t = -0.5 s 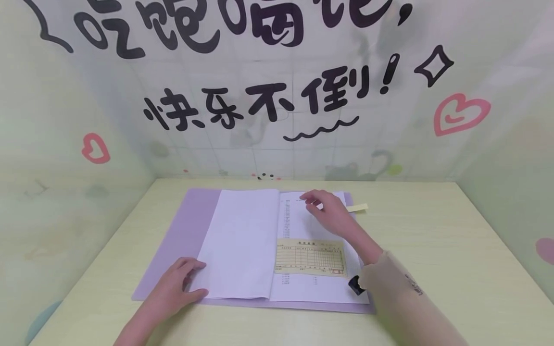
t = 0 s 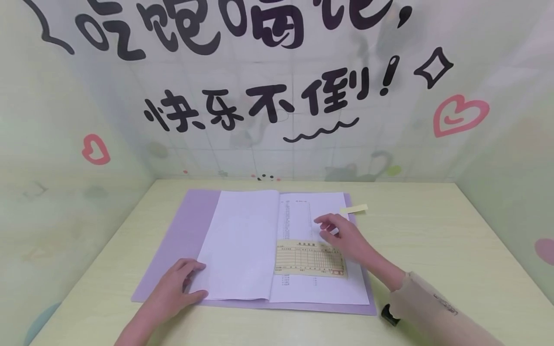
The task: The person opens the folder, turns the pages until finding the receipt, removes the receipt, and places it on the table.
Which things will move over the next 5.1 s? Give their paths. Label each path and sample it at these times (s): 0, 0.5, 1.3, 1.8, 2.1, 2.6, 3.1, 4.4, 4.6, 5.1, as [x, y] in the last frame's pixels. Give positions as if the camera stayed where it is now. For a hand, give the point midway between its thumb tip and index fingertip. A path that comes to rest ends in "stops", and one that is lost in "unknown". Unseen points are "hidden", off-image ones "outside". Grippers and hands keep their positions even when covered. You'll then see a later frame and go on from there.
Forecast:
yellow paper receipt: [310, 259] [310, 259] [309, 258] [310, 258] [310, 257] [310, 257] [311, 257] [328, 242] [338, 239] [361, 231]
right hand: [311, 227] [320, 247] [328, 257] [329, 257] [329, 255] [330, 250] [331, 252] [349, 236] [358, 230] [381, 222]

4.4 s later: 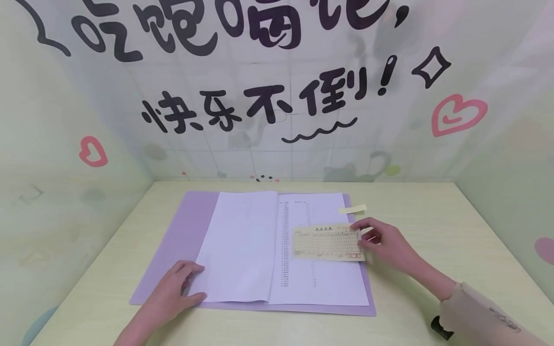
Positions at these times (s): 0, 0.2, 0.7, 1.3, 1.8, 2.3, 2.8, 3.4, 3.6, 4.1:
yellow paper receipt: [327, 242] [337, 239] [359, 231] [382, 228] [393, 231] [397, 232] stops
right hand: [348, 236] [357, 230] [380, 222] [404, 218] [412, 220] [415, 221] [417, 225] stops

